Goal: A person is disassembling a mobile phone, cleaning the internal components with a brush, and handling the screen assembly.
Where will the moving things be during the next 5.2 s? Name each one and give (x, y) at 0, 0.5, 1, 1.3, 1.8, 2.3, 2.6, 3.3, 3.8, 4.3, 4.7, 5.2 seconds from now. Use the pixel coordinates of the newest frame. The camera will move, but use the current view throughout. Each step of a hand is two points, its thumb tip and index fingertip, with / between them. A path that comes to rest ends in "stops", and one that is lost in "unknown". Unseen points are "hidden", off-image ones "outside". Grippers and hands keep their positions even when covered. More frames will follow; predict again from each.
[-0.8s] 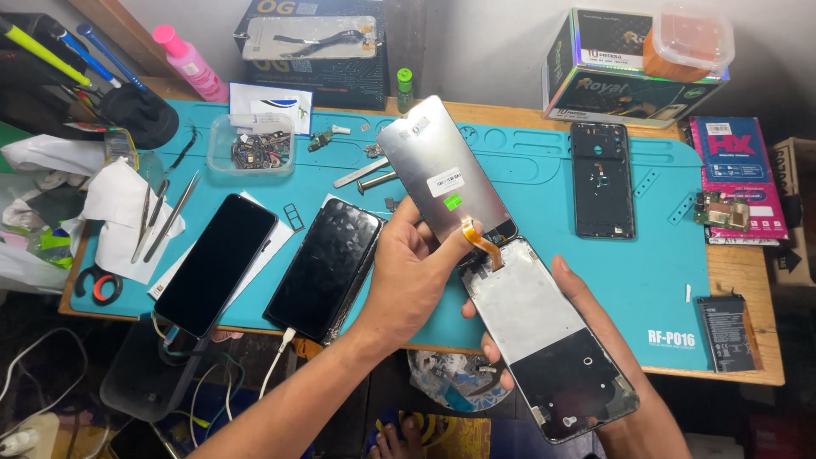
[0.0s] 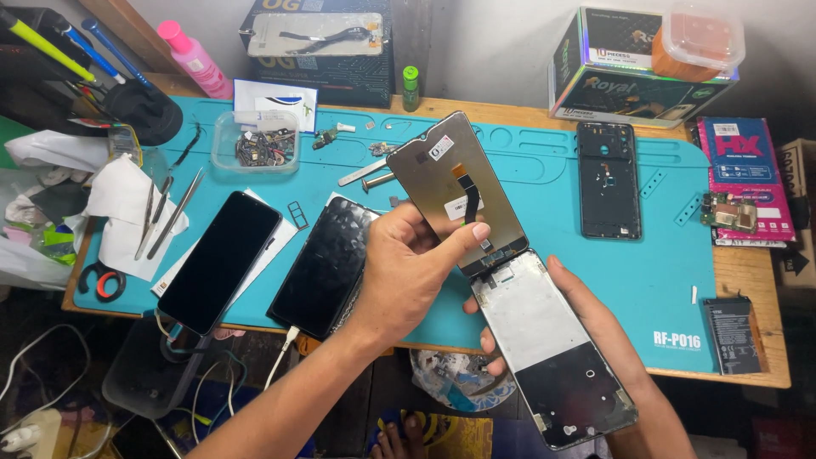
phone screen assembly with flex cable and green sticker: (456, 195) (460, 192) (424, 176) (459, 209) (469, 214) (471, 212) (471, 214) (471, 213) (464, 216) (463, 221) (461, 224) (309, 94)
silver and black phone midframe: (553, 348) (547, 349) (586, 309) (574, 302) stops
left hand: (481, 227)/(480, 213) (480, 225)/(480, 216) (448, 204)/(440, 181) (451, 211)/(468, 212) (468, 248)/(464, 250) (490, 265)/(480, 230) (491, 267)/(480, 232) (471, 268)/(477, 238) (486, 255)/(478, 213) (477, 251)/(471, 234) (474, 248)/(471, 239) (325, 111)/(300, 83)
right hand: (549, 256)/(476, 275) (541, 258)/(473, 269) (603, 235)/(540, 229) (599, 231)/(538, 221) (595, 231)/(538, 220) (593, 232)/(538, 219) (593, 232)/(537, 220) stops

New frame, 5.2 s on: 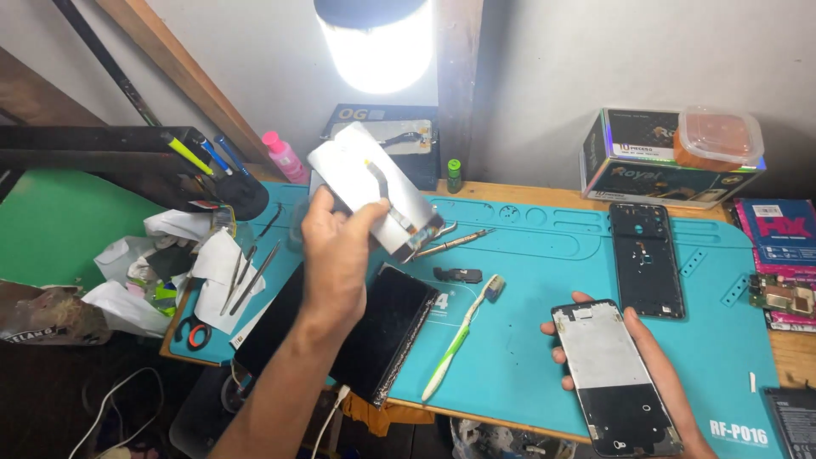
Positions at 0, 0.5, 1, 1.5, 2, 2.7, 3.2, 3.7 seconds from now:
phone screen assembly with flex cable and green sticker: (375, 191) (377, 131) (380, 138) (389, 127) stops
silver and black phone midframe: (613, 376) (614, 376) (614, 376) (612, 378) (620, 327) (597, 398) (597, 386) (589, 388)
left hand: (387, 204)/(368, 181) (375, 133)/(368, 144) (378, 147)/(372, 157) (406, 174)/(409, 186) (579, 382)/(543, 305) (523, 370)/(603, 294) (527, 319)/(539, 322) (533, 325)/(532, 329)
right hand: (629, 309)/(571, 298) (629, 309)/(572, 297) (630, 310)/(574, 297) (635, 310)/(574, 295) (699, 340)/(696, 291) (608, 318)/(549, 377) (621, 328)/(543, 334) (615, 338)/(545, 322)

